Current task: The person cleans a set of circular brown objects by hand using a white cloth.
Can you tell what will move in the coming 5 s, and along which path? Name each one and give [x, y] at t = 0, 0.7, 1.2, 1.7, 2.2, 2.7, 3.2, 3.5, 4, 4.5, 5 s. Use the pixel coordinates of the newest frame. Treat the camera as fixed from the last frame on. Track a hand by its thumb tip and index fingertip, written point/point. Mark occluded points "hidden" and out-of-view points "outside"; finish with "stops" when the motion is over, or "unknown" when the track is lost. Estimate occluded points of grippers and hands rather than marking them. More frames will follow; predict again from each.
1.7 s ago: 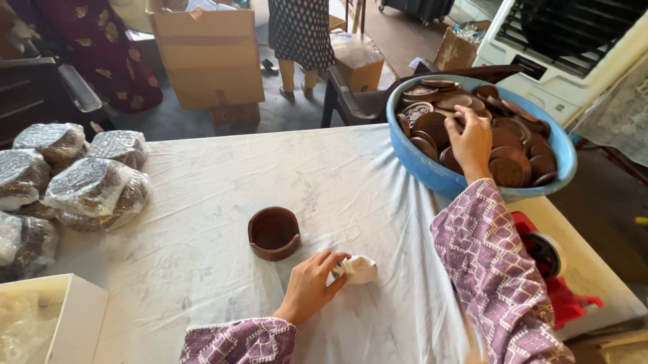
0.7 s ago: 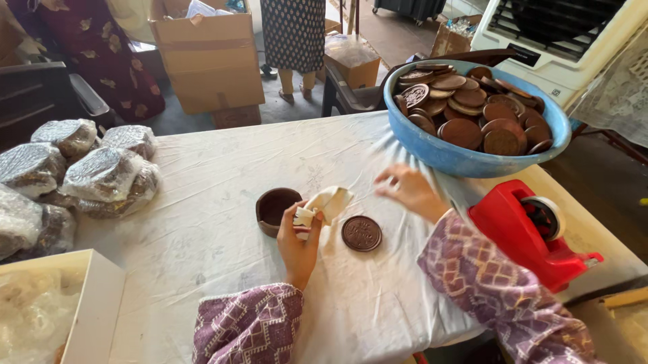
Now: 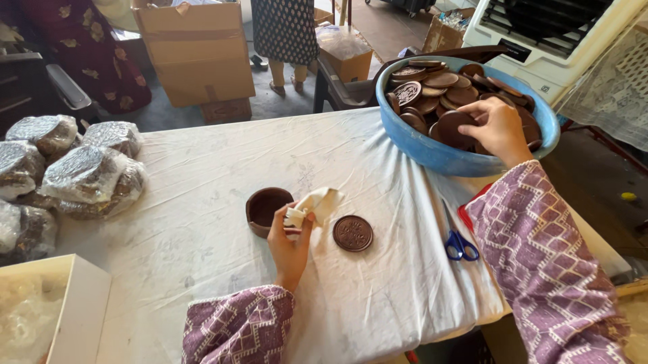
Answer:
white cloth: [315, 206] [318, 209] [324, 207] [320, 208] [323, 208] [329, 210] [330, 212] [335, 212] [333, 212] [318, 208] [324, 211]
reddish-brown wooden coaster: [458, 128] [354, 230] [354, 230] hidden hidden hidden hidden hidden hidden hidden hidden
brown wooden coaster: hidden [447, 137] [446, 126] [362, 226] [358, 225] [358, 225] [358, 225] [358, 225] [358, 225] hidden hidden
dark brown patterned coaster: [495, 144] [495, 144] [495, 144] [495, 144] [483, 137] [488, 137] [455, 134] stops
reddish-brown patterned coaster: hidden hidden hidden hidden hidden hidden hidden hidden [508, 104] [356, 230] [358, 233]
left hand: [310, 215]/[297, 204] [312, 217]/[298, 206] [318, 213]/[308, 203] [314, 215]/[302, 204] [318, 216]/[306, 203] [323, 216]/[313, 204] [324, 216]/[313, 206] [328, 217]/[319, 205] [326, 218]/[318, 206] [313, 216]/[301, 205] [318, 218]/[307, 205]
right hand: [459, 132]/[460, 107] [391, 186]/[384, 175] [451, 133]/[457, 112] [370, 232]/[363, 219] [466, 136]/[467, 128] [490, 138]/[493, 118] [502, 118]/[509, 110] [522, 110]/[528, 101] [512, 106]/[512, 94] [374, 238]/[369, 224] [359, 257]/[348, 219]

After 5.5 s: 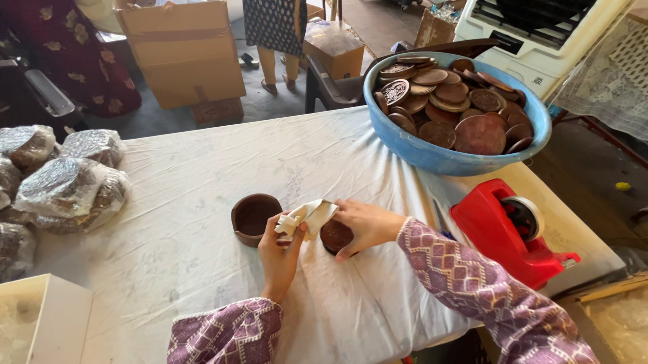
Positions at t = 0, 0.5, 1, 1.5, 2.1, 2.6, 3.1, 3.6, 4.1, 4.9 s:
reddish-brown patterned coaster: [337, 234] [334, 240] [335, 237] [335, 220] [343, 214] stops
floral carved brown coaster: [394, 92] [394, 92] [394, 92] [394, 92] [393, 90] [407, 93] [357, 200] [430, 88] stops
right hand: [340, 258]/[327, 216] [342, 265]/[319, 232] [344, 255]/[318, 229] [340, 240]/[326, 210] [419, 106]/[398, 92] [415, 111]/[425, 104] [379, 209]/[375, 205] [474, 84]/[482, 73] [474, 95]/[470, 95] [456, 99]/[444, 91]

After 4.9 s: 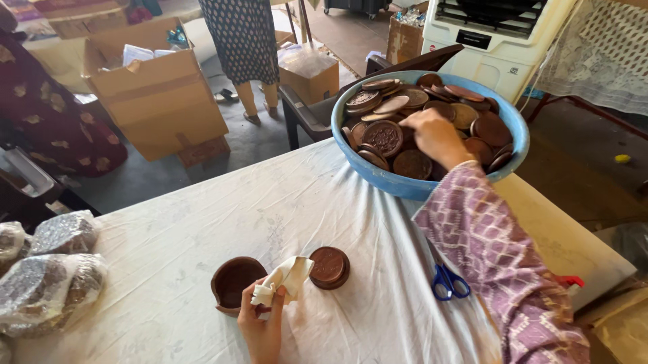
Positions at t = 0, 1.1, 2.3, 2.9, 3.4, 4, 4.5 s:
white cloth: [283, 280] [278, 281] [279, 282] [284, 283] [278, 285] [265, 288] [244, 287]
tan engraved coaster: [463, 116] [411, 112] [408, 125] stops
dark ringed wooden coaster: hidden hidden [476, 135] [385, 164] [310, 267] [309, 278] [304, 272]
left hand: [280, 288]/[268, 279] [276, 291]/[262, 282] [279, 291]/[262, 282] [280, 293]/[266, 284] [274, 296]/[261, 285] [262, 298]/[249, 288] [240, 299]/[224, 289]
right hand: [420, 128]/[406, 122] [425, 112]/[429, 104] [485, 120]/[485, 109] [409, 171]/[407, 164] [338, 265]/[323, 250] [330, 293]/[299, 276] [316, 290]/[291, 264]

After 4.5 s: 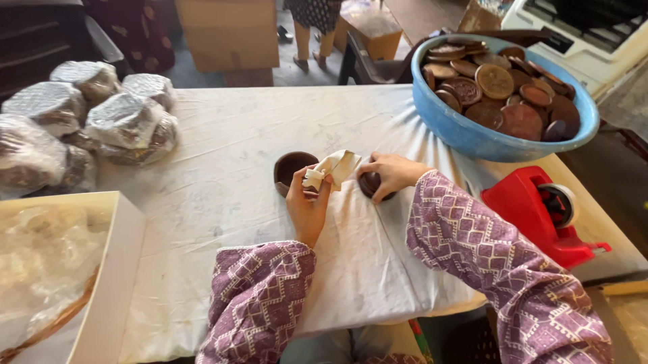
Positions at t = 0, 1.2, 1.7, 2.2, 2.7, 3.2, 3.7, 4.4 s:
white cloth: [333, 169] [414, 146] [403, 152] [383, 161] [345, 170] [328, 184] [328, 195] [356, 180]
dark ringed wooden coaster: [373, 183] [389, 182] [368, 179] [345, 175] [335, 184] [351, 173] [332, 168] [349, 193]
left hand: [328, 176]/[316, 167] [375, 202]/[366, 175] [381, 198]/[349, 159] [337, 183]/[322, 160] [308, 169]/[342, 167] [290, 168]/[337, 157] [289, 169]/[330, 158] [324, 177]/[352, 169]
right hand: [377, 203]/[358, 178] [417, 152]/[416, 150] [417, 156]/[411, 155] [392, 166]/[391, 156] [348, 189]/[352, 181] [336, 199]/[329, 172] [338, 213]/[328, 181] [354, 187]/[349, 157]

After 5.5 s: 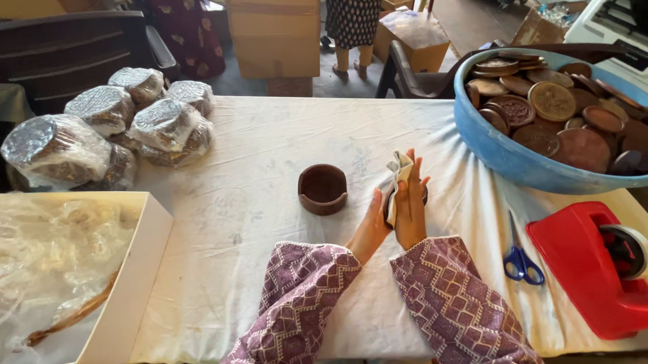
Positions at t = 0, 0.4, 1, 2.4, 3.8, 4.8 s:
white cloth: [398, 180] [390, 184] [395, 200] [370, 196] [355, 205] [391, 196]
dark ringed wooden coaster: [389, 206] [375, 192] [375, 188] hidden [375, 186] [369, 187]
left hand: [375, 190]/[402, 178] [340, 175]/[386, 159] [409, 238]/[390, 171] [331, 181]/[378, 167] [318, 171]/[373, 166] [382, 186]/[360, 151]
right hand: [404, 185]/[416, 153] [384, 199]/[396, 168] [403, 183]/[387, 173] [368, 210]/[378, 169] [352, 221]/[354, 183] [392, 189]/[384, 189]

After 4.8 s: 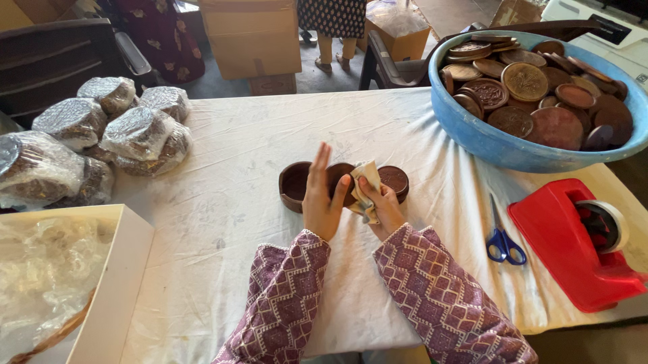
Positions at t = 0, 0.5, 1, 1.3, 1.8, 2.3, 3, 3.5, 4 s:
white cloth: [366, 189] [351, 188] [334, 203] [367, 183] [369, 188] [341, 193] [374, 183] [373, 184] [382, 180]
dark ringed wooden coaster: [341, 182] [342, 196] [351, 194] [357, 193] [350, 192] hidden hidden [348, 181] [335, 174]
left hand: [352, 181]/[328, 148] [319, 177]/[355, 170] [295, 180]/[342, 165] [365, 215]/[337, 167] [370, 198]/[346, 155] [312, 176]/[354, 168] [389, 231]/[359, 170] [373, 214]/[341, 157] [345, 178]/[345, 158]
right hand: [366, 182]/[359, 183] [348, 191]/[350, 164] [326, 216]/[327, 178] [372, 183]/[352, 171] [365, 181]/[358, 179] [338, 200]/[340, 166] [384, 175]/[354, 162] [363, 180]/[356, 188] [374, 170]/[371, 171]

